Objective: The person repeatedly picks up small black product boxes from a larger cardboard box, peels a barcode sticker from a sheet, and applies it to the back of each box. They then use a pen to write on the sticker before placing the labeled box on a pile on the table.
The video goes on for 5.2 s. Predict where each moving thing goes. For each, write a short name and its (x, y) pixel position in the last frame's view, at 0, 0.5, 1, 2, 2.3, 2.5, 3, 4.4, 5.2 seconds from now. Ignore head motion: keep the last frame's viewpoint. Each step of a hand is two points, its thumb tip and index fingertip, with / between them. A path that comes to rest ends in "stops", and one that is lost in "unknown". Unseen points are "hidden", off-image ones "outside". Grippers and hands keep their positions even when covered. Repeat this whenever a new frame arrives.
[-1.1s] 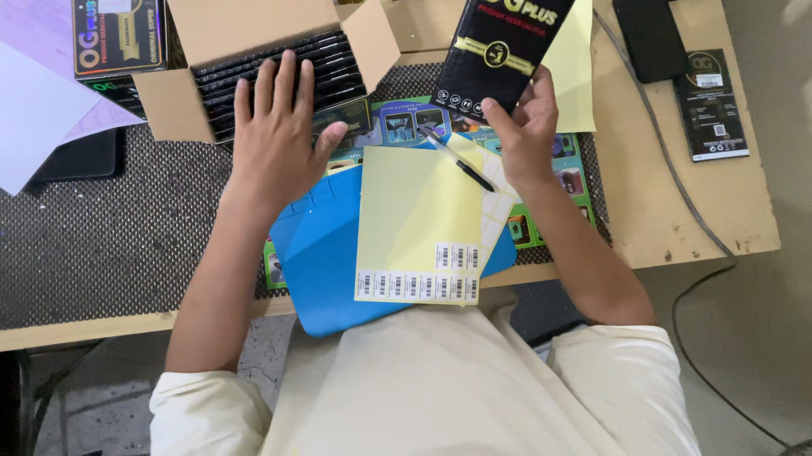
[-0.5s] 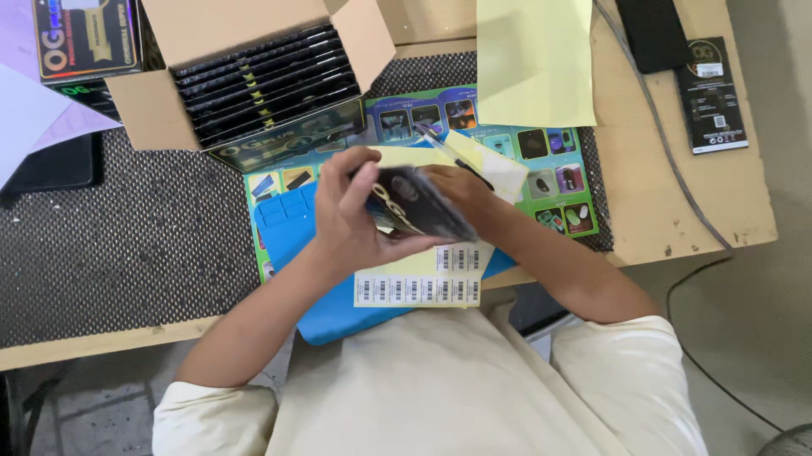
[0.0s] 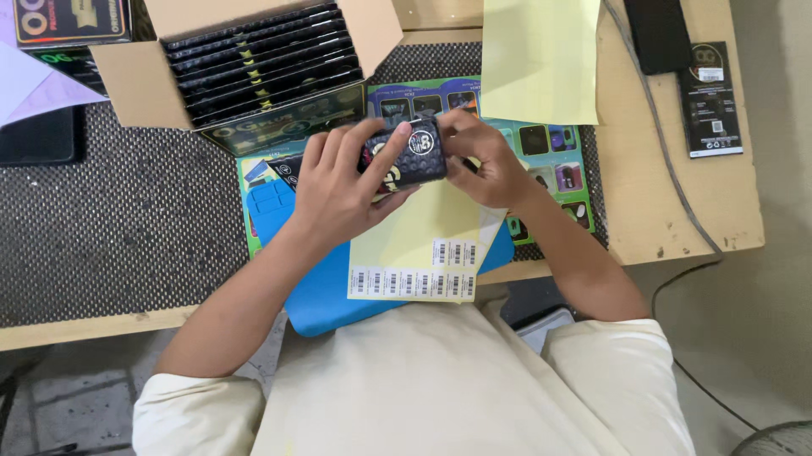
black OG Plus product box: (368, 161) (368, 163) (350, 170) stops
phone display panel with orange flex cable: hidden (510, 86) (449, 155) (440, 94) (438, 98) (435, 100) (427, 108) (502, 52) (443, 91)
left hand: (412, 178)/(410, 128) (417, 186)/(386, 129) (410, 186)/(427, 174) (412, 179)/(421, 195) (398, 175)/(422, 188) (399, 179)/(423, 194) (417, 193)/(421, 180) (427, 224)/(435, 207) (422, 198)/(429, 196)
right hand: (437, 165)/(426, 163) (592, 66)/(573, 56) (496, 107)/(484, 111) (448, 164)/(451, 126) (445, 164)/(448, 130) (446, 165)/(446, 130) (430, 172)/(432, 137) (505, 98)/(514, 69) (456, 159)/(461, 139)

